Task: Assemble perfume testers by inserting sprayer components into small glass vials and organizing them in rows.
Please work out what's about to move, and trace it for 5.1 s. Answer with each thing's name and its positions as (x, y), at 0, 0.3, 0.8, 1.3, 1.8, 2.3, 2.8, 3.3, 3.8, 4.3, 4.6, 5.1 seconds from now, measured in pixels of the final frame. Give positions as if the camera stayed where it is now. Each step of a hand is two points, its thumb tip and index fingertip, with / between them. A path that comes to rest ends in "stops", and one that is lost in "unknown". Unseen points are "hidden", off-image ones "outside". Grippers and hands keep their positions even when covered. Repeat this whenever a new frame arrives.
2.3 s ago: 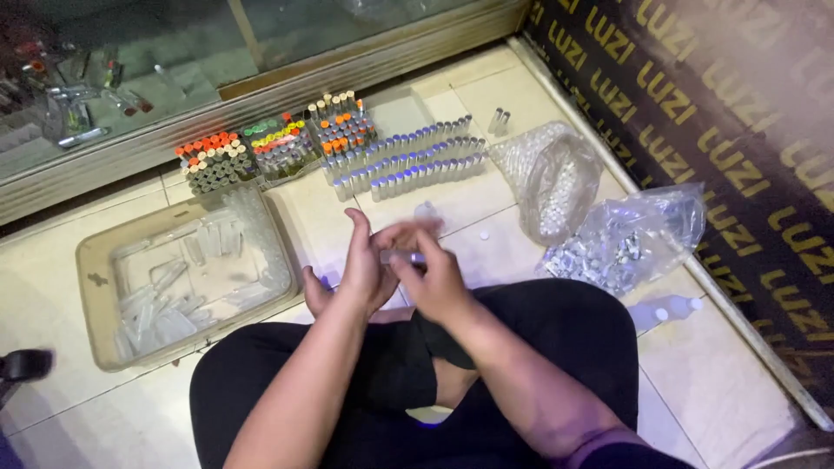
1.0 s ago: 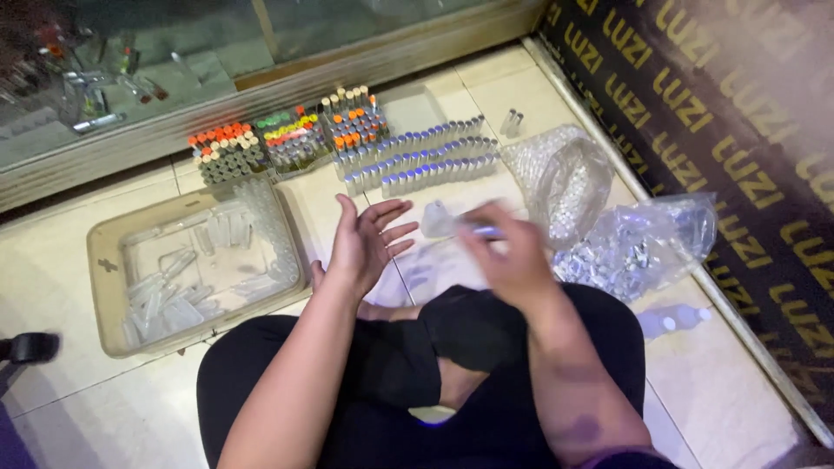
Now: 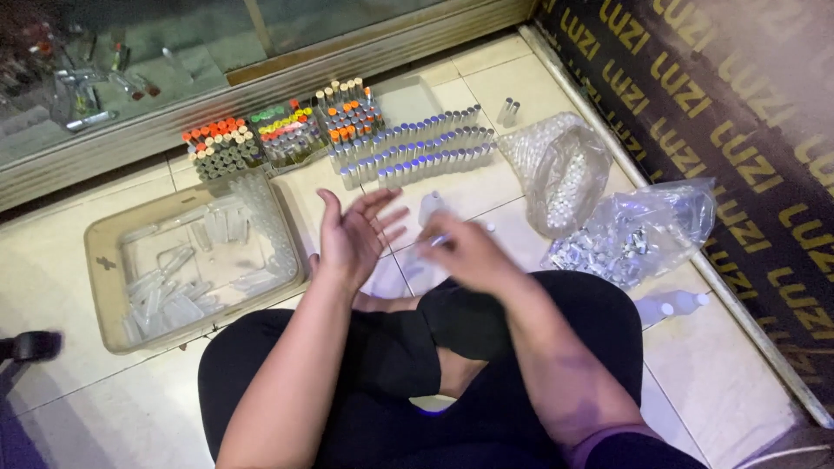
small glass vial with silver cap: (427, 246) (407, 263) (469, 230) (522, 222) (543, 204) (557, 194) (562, 200) (551, 199) (547, 202) (504, 209) hidden hidden
left hand: (314, 191)/(388, 190) (338, 191)/(415, 191) (308, 191)/(378, 185) (311, 192)/(374, 189) (318, 192)/(380, 189) (314, 191)/(380, 188) (329, 188)/(393, 189) (328, 189)/(398, 192) (317, 187)/(393, 186) (314, 188)/(395, 188) (326, 203)/(412, 205) (321, 203)/(410, 201)
right hand: (418, 248)/(419, 241) (386, 266)/(396, 257) (452, 243)/(449, 231) (509, 205)/(538, 191) (532, 196)/(549, 197) (549, 181)/(559, 190) (559, 187)/(570, 183) (549, 193)/(560, 185) (541, 201)/(547, 187) (491, 212)/(495, 197) (394, 283)/(400, 282) (396, 287)/(393, 278)

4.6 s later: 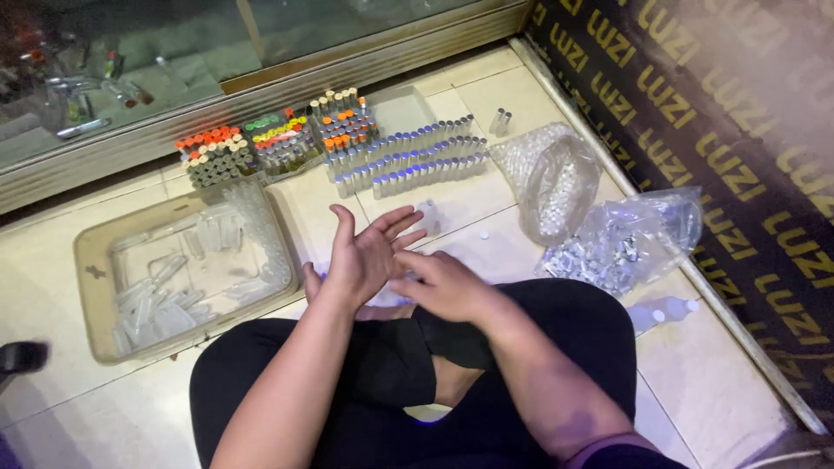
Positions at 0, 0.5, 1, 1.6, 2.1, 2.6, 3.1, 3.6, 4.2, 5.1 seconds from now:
left hand: (326, 206)/(411, 207) (321, 205)/(408, 203) (322, 200)/(410, 198) (324, 198)/(407, 200) (319, 200)/(403, 198) (320, 198)/(403, 194) (320, 197)/(408, 195) (302, 198)/(396, 192) (301, 198)/(398, 187) (319, 205)/(413, 199)
right hand: (393, 285)/(399, 284) (395, 289)/(391, 280) (390, 280)/(393, 284) (400, 283)/(404, 282) (397, 284)/(401, 283) (390, 281)/(401, 281) (394, 278)/(392, 280) (402, 276)/(398, 274) (413, 278)/(410, 269) (408, 273)/(411, 258)

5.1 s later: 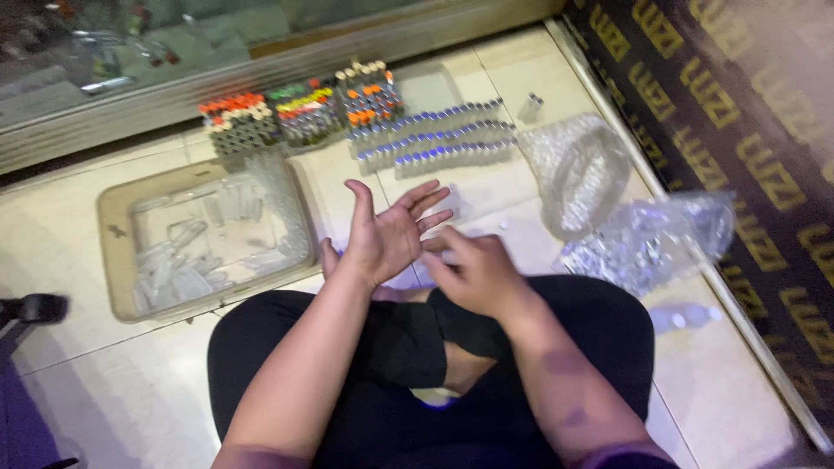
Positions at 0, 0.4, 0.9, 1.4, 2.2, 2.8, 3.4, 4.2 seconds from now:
small glass vial with silver cap: hidden (431, 250) (466, 252) (507, 226) (465, 246) (414, 249) (481, 220) (502, 224)
left hand: (343, 177)/(438, 177) (344, 179)/(439, 177) (337, 175)/(437, 175) (336, 175)/(443, 176) (320, 170)/(425, 164) (326, 173)/(424, 165) (329, 174)/(432, 169) (351, 179)/(447, 187)
right hand: (430, 253)/(435, 238) (415, 248)/(423, 244) (436, 248)/(438, 240) (465, 236)/(466, 218) (451, 251)/(450, 236) (426, 249)/(423, 237) (467, 230)/(467, 216) (473, 230)/(477, 215)

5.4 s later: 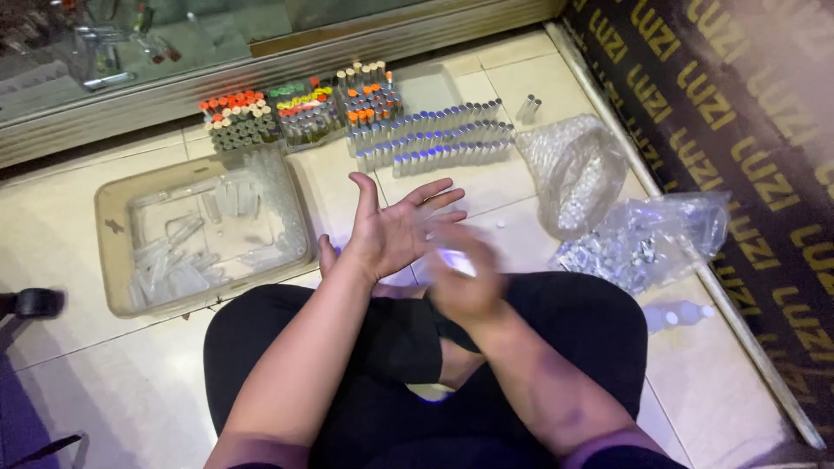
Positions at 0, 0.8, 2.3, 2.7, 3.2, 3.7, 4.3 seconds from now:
small glass vial with silver cap: (447, 253) (403, 270) (464, 270) (464, 268) (484, 232) (441, 243) (428, 243)
left hand: (347, 174)/(450, 183) (337, 171)/(440, 174) (340, 174)/(438, 179) (352, 175)/(447, 181) (369, 184)/(456, 196) (368, 183)/(461, 198) (358, 180)/(460, 194)
right hand: (438, 252)/(444, 237) (400, 267)/(390, 249) (431, 259)/(425, 270) (438, 248)/(432, 256) (453, 224)/(448, 233) (416, 241)/(411, 250) (404, 242)/(400, 247)

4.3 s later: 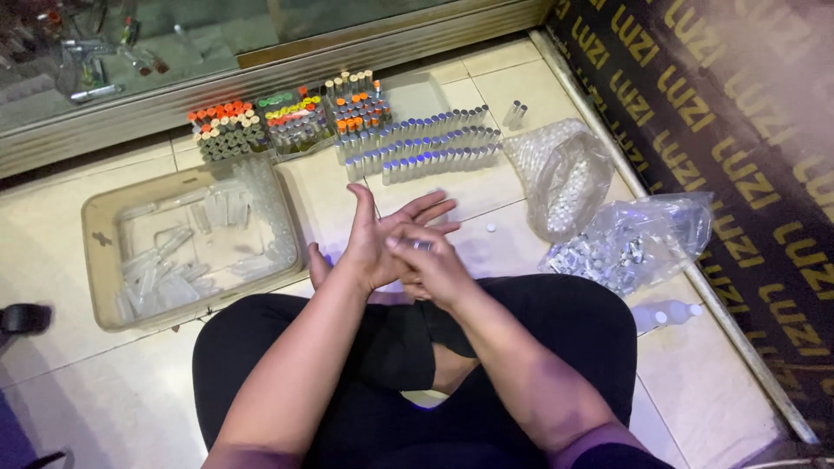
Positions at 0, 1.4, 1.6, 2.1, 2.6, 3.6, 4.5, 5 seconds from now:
small glass vial with silver cap: (414, 244) (442, 242) (431, 228) (453, 246) (444, 226) (451, 235) (471, 205) (420, 244)
left hand: (344, 183)/(446, 194) (326, 180)/(415, 179) (332, 183)/(433, 189) (345, 182)/(419, 186) (348, 188)/(423, 198) (318, 175)/(403, 171) (345, 185)/(422, 184) (342, 180)/(422, 180)
right hand: (390, 243)/(387, 248) (410, 238)/(409, 241) (415, 225)/(413, 232) (429, 220)/(427, 235) (420, 217)/(418, 230) (421, 233)/(419, 237) (450, 197)/(444, 211) (402, 229)/(400, 236)

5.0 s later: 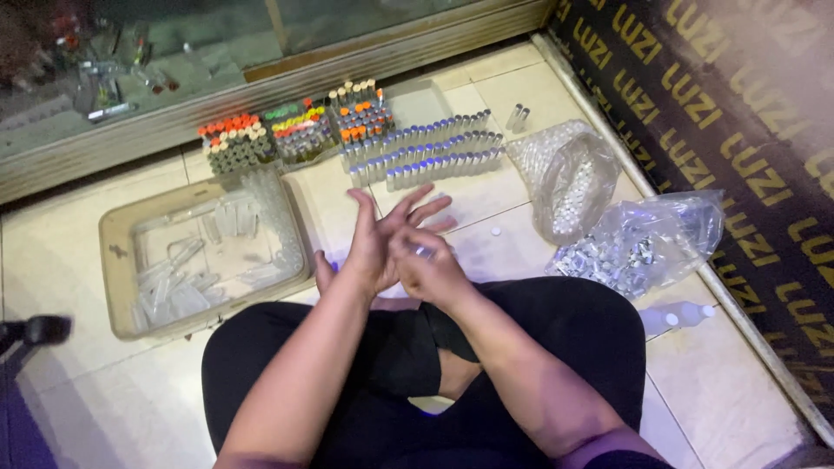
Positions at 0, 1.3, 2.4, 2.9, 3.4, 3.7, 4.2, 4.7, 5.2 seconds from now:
small glass vial with silver cap: (417, 250) (427, 241) (469, 248) (454, 222) (404, 264) (406, 269) (452, 265) (481, 219) (431, 245)
left hand: (339, 190)/(420, 186) (318, 188)/(415, 180) (348, 191)/(430, 195) (359, 196)/(441, 210) (351, 189)/(443, 203) (341, 183)/(436, 191) (329, 186)/(418, 185) (346, 189)/(435, 200) (351, 194)/(441, 202)
right hand: (398, 235)/(398, 243) (403, 250)/(409, 256) (438, 222)/(437, 236) (426, 222)/(431, 240) (406, 241)/(405, 252) (382, 263)/(383, 267) (414, 243)/(415, 255) (447, 209)/(446, 218) (403, 235)/(406, 241)

